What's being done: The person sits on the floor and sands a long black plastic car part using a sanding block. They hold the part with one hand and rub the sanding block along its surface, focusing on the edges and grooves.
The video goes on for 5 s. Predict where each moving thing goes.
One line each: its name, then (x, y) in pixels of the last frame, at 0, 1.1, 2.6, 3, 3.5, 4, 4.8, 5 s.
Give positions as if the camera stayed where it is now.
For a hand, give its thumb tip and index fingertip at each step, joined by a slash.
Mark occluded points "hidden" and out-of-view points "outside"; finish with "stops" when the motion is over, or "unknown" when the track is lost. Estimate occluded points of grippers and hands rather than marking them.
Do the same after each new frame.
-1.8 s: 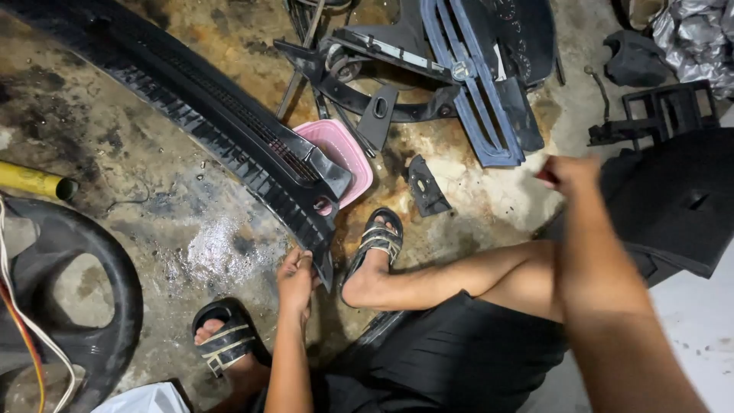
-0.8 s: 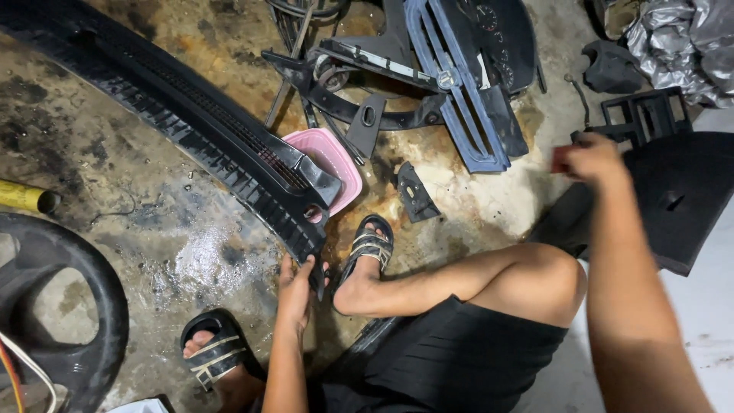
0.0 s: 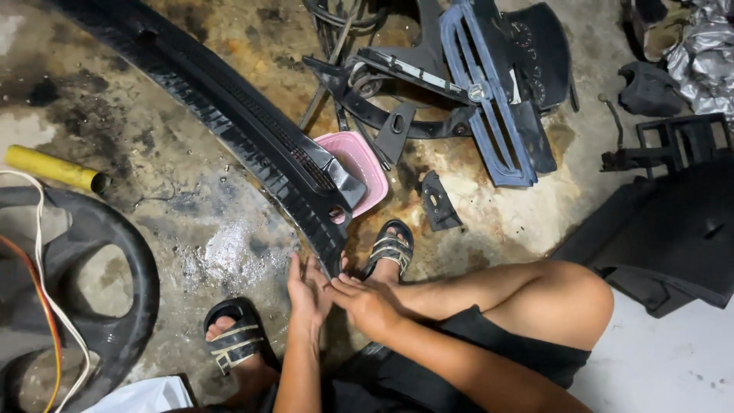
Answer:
long black plastic car cowl panel: (220, 106) (231, 130) (225, 128) (231, 120) (236, 126) (232, 133) (244, 136) (243, 137)
left hand: (293, 249)/(324, 240) (280, 266)/(324, 252) (291, 265)/(326, 253) (288, 262)/(327, 251) (290, 267)/(325, 257) (280, 268)/(324, 251) (285, 272)/(331, 254) (285, 271)/(332, 252)
right hand: (342, 302)/(322, 289) (344, 265)/(333, 266) (346, 278)/(336, 271) (345, 296)/(330, 289) (344, 281)/(328, 270) (354, 298)/(331, 284) (334, 317)/(319, 318) (332, 314)/(334, 305)

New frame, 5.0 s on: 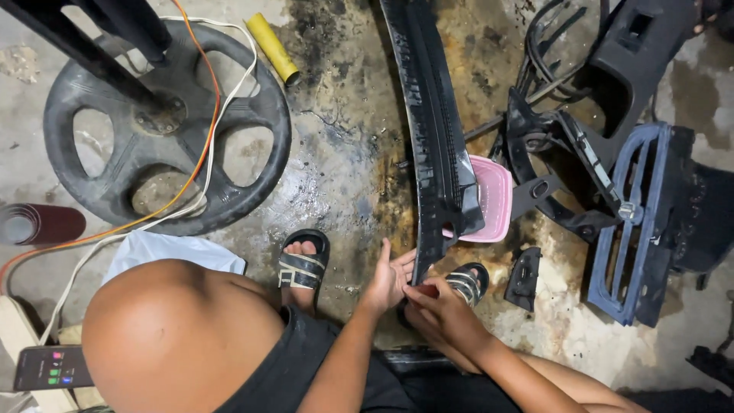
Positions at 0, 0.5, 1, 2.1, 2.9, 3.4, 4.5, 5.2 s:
small reddish sanding block: (428, 290) (420, 296) hidden hidden hidden hidden (476, 271) (429, 294)
left hand: (384, 238)/(426, 250) (384, 237)/(428, 247) (383, 234)/(433, 247) (378, 236)/(429, 251) (378, 238)/(426, 256) (377, 242)/(426, 258) (408, 240)/(430, 250) (421, 256)/(423, 253)
right hand: (410, 301)/(411, 294) (419, 322)/(406, 299) (418, 305)/(408, 291) (418, 289)/(411, 277) (419, 300)/(410, 290) (422, 288)/(418, 279) (484, 269)/(477, 267) (425, 286)/(426, 279)

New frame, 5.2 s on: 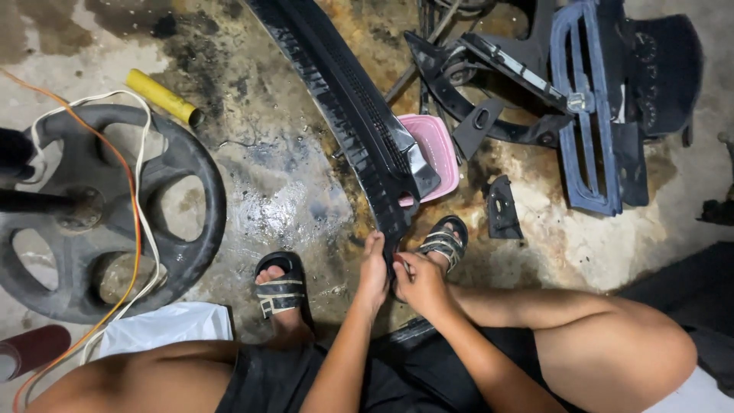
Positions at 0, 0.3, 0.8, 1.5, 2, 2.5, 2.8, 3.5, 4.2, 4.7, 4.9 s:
long black plastic car cowl panel: (337, 87) (332, 89) (329, 89) (331, 87) (328, 87) (326, 84) (323, 85) (318, 77) (322, 79) (331, 81) (331, 81)
small reddish sanding block: (401, 267) (400, 261) (398, 258) (395, 261) (395, 259) (397, 258) (395, 259) (397, 264) (399, 252) (403, 259) (399, 262)
right hand: (394, 262)/(394, 254) (394, 247)/(393, 245) (392, 254)/(391, 251) (383, 259)/(388, 256) (391, 254)/(386, 258) (392, 253)/(388, 251) (395, 252)/(390, 251) (395, 259)/(389, 250) (399, 247)/(398, 235) (404, 257)/(402, 245) (396, 259)/(395, 247)

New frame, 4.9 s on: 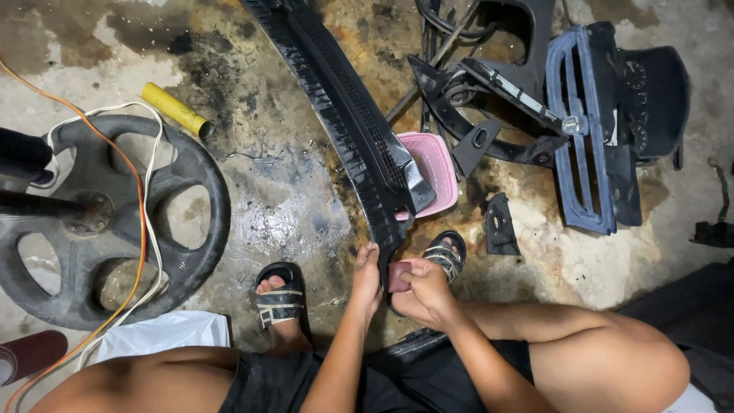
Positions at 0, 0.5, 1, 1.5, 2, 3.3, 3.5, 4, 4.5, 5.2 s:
long black plastic car cowl panel: (338, 101) (331, 98) (330, 96) (331, 95) (324, 91) (320, 83) stops
right hand: (396, 273)/(395, 261) (391, 271)/(398, 264) (390, 273)/(393, 270) (390, 269)/(393, 263) (393, 273)/(391, 268) (392, 263)/(395, 272) (392, 265)/(396, 271) (392, 269)/(395, 272) (390, 269)/(408, 273) (399, 265)/(412, 278)

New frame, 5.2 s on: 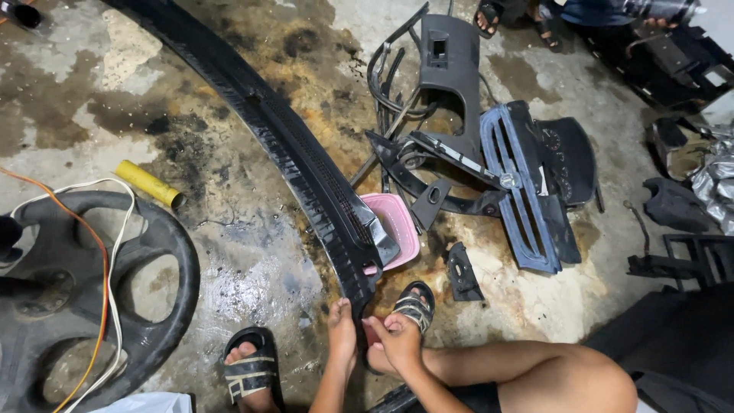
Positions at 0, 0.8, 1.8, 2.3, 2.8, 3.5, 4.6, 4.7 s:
right hand: (371, 319)/(385, 331) (372, 322)/(378, 314) (370, 328)/(372, 321) (368, 323)/(379, 326) (367, 314)/(368, 312) (365, 319)/(368, 322) (369, 311)/(371, 305) (367, 328)/(370, 324)

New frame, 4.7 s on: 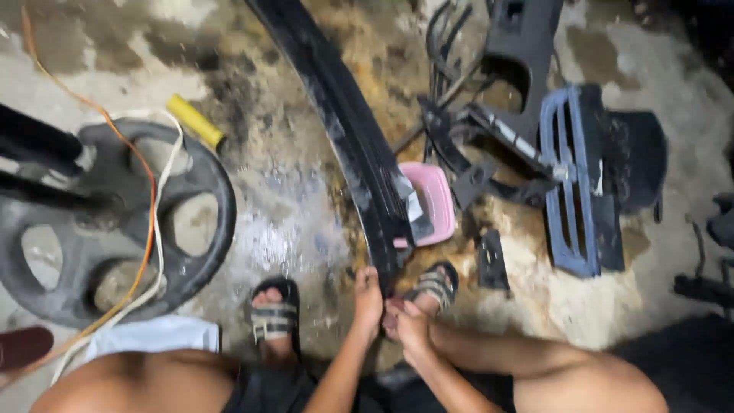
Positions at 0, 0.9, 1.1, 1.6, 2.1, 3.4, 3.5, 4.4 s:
long black plastic car cowl panel: (346, 124) (350, 140) (347, 136) (345, 125) (349, 137) (358, 154) (356, 156) (356, 149)
small reddish sanding block: (391, 318) (391, 320) (393, 310) (391, 311) (394, 304) (405, 283) (396, 299) hidden
right hand: (387, 305)/(390, 302) (387, 310)/(390, 305) (390, 300)/(394, 295) (388, 302)/(392, 300) (393, 292)/(396, 291) (397, 282)/(402, 276) (386, 293)/(386, 286) (378, 326)/(367, 316)

